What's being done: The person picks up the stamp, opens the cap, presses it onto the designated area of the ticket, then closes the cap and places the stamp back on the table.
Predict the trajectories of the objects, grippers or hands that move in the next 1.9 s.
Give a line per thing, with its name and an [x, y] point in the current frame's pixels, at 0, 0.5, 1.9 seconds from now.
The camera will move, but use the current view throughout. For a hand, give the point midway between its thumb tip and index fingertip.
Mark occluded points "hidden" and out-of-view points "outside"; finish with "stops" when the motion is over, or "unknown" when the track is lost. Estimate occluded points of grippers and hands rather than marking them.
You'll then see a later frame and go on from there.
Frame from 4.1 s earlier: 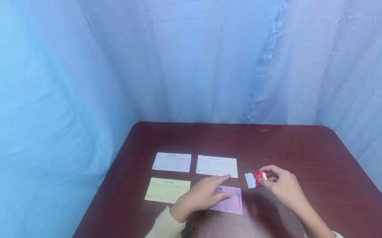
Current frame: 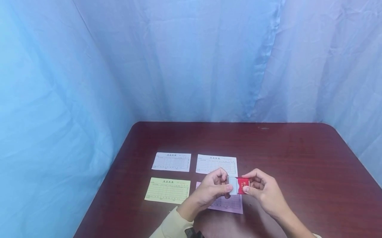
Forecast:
pale grey stamp cap: [233, 186] [233, 187] [216, 178]
left hand: [231, 183] [232, 185] [219, 172]

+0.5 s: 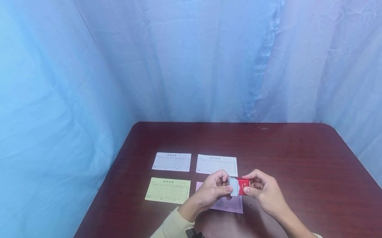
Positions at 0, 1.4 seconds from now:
pale grey stamp cap: [233, 187] [216, 178]
left hand: [232, 185] [219, 172]

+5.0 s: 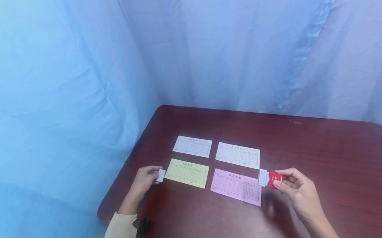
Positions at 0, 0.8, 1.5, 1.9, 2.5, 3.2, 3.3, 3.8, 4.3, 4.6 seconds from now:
left hand: [164, 171] [162, 174] [161, 173] [160, 172] [159, 171] [183, 167] [187, 167] [209, 164] [219, 157] [220, 150]
right hand: [275, 177] [272, 176] [273, 176] [273, 176] [275, 176] [277, 175] [278, 174] [280, 174] stops

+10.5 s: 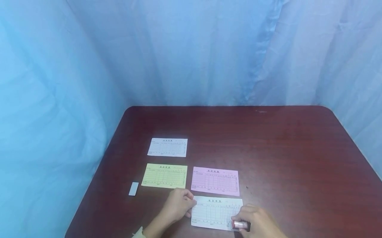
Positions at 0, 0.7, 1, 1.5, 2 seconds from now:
red and grey stamp: [240, 224] [240, 215] [244, 210] [248, 206] [248, 206]
white paper ticket: [217, 214] [218, 214] [218, 213] [213, 198] [212, 184]
left hand: [199, 201] [198, 200] [198, 200] [194, 187] [193, 175]
right hand: [238, 222] [239, 213] [245, 207] [249, 205] [249, 204]

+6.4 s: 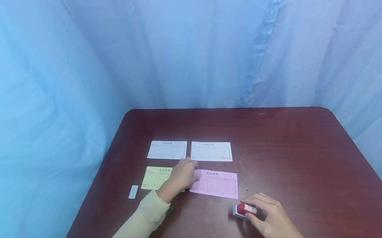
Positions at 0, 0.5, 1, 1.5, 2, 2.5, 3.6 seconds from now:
red and grey stamp: [245, 210] [245, 211] [243, 212] [243, 212] [249, 206] [260, 182] [254, 186]
pink paper ticket: [214, 184] [215, 185] [213, 180] [213, 181] [224, 180] [234, 179] [234, 179]
left hand: [201, 172] [202, 175] [201, 169] [200, 175] [208, 175] [218, 174] [219, 177]
right hand: [246, 207] [246, 208] [244, 209] [244, 209] [250, 203] [261, 181] [254, 183]

